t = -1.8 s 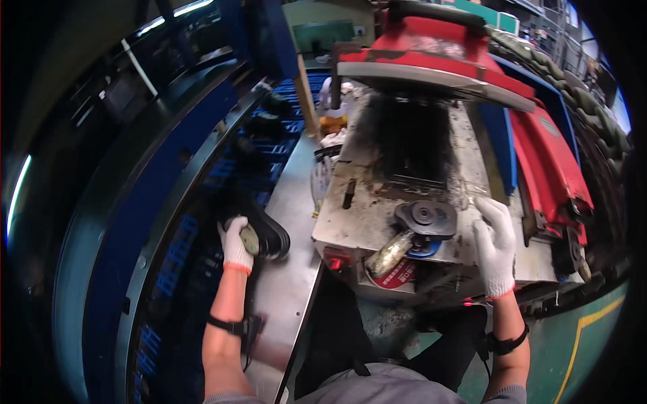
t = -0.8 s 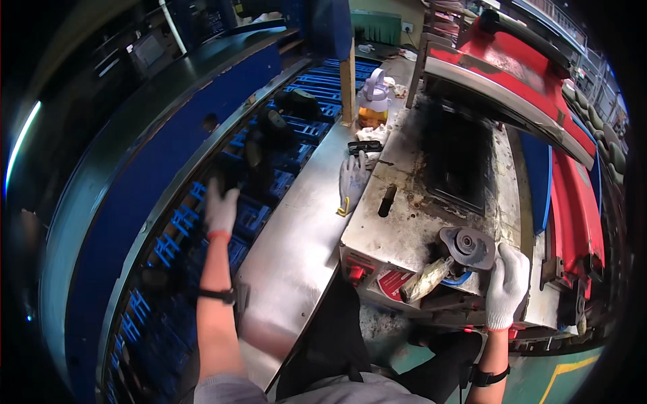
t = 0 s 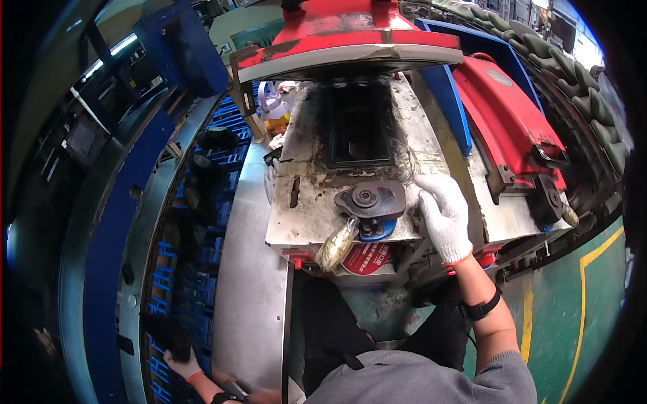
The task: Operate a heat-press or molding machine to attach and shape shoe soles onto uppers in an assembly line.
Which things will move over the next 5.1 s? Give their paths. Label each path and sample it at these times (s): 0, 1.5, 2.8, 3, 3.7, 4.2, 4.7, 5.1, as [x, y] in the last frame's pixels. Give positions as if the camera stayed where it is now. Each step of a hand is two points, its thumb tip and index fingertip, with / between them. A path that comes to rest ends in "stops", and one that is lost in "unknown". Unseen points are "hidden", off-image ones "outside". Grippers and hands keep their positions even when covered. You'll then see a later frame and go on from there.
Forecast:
black shoe on a last: [170, 335] [353, 98] hidden hidden hidden hidden hidden hidden
red press lid: [344, 35] [361, 32] [364, 104] stops
cam lock lever with taped handle: [341, 240] [341, 240] [354, 238] [382, 236] [401, 219] stops
cam lock lever with taped handle: [566, 213] [566, 213] [566, 213] [566, 213] [562, 209] [559, 204] stops
left hand: [167, 348]/[169, 336] [335, 3]/outside [387, 159]/[367, 164] [385, 159]/[365, 163] [395, 159]/[374, 154] [395, 160]/[367, 150] [395, 160]/[367, 151] unknown
right hand: [422, 196]/[418, 180] [327, 123]/[348, 101] [356, 247]/[333, 244] [395, 231]/[375, 230] [560, 190]/[560, 191] [556, 184]/[555, 187] stops

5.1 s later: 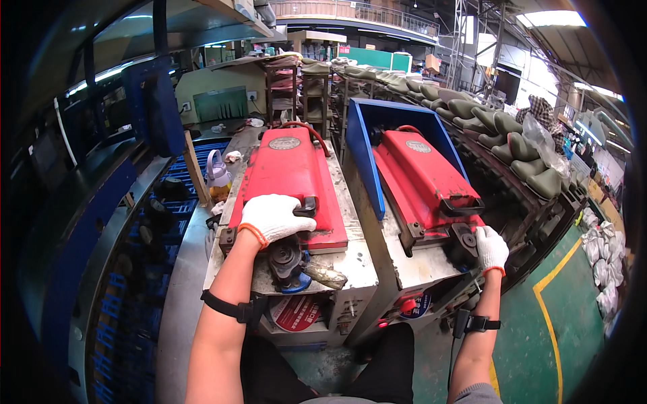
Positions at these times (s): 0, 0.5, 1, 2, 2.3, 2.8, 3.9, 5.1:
cam lock lever with taped handle: [484, 243] [484, 243] [484, 244] hidden hidden [484, 244] [474, 264] [472, 264]

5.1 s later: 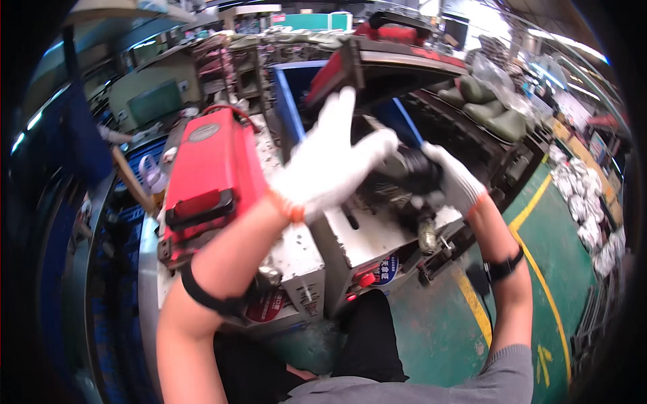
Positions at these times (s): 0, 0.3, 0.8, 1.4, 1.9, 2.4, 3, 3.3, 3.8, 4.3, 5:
black shoe on a last: [406, 168] [319, 212] [125, 329] [107, 321] [109, 320] [109, 320] hidden hidden hidden hidden hidden
black shoe on a last: hidden hidden outside outside outside outside [207, 308] [358, 227] [382, 144] [365, 143] hidden
red press lid: [389, 56] [389, 56] [389, 56] [389, 56] [389, 56] [389, 56] [389, 56] [389, 56] [391, 44] [388, 49] [368, 127]
left hand: [379, 140]/[345, 101] [304, 290]/[298, 241] [138, 337]/[132, 331] [113, 324]/[105, 334] outside outside [211, 375]/[210, 306] [343, 276]/[340, 239] [367, 47]/[343, 12] [402, 36]/[400, 3] [417, 157]/[411, 147]
right hand: [421, 144]/[401, 157] [390, 233]/[356, 221] [249, 266]/[230, 249] [250, 267]/[231, 252] unknown

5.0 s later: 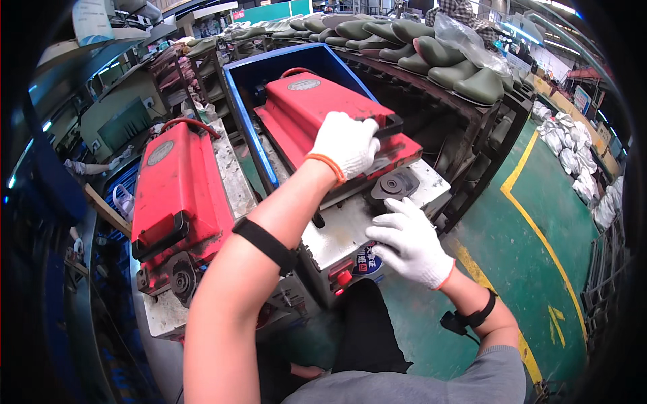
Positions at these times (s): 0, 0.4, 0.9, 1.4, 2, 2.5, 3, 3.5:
cam lock lever with taped handle: [189, 286] [189, 286] [189, 286] [189, 286] [201, 295] [210, 284] [212, 277] [218, 272]
cam lock lever with taped handle: [398, 214] [419, 203] [407, 193] [425, 188] stops
left hand: [374, 142]/[368, 132] [377, 154]/[368, 149] [358, 205]/[360, 159] [193, 241]/[180, 234] [206, 236]/[189, 246] [215, 231]/[200, 240] stops
right hand: [381, 249]/[374, 231] [428, 208]/[426, 198] [393, 212]/[388, 199] [215, 292]/[210, 265] [212, 294]/[203, 266] [222, 286]/[211, 261] stops

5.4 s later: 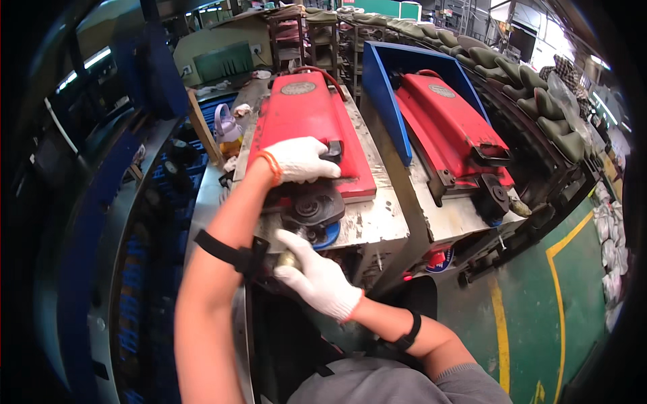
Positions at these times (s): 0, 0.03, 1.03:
red press lid: [305, 126] [303, 126] [325, 47]
left hand: [339, 176]/[320, 177] [335, 173]/[319, 173] [303, 40]/[293, 9]
right hand: [288, 271]/[291, 233] [279, 271]/[281, 231] [280, 161]/[299, 126]

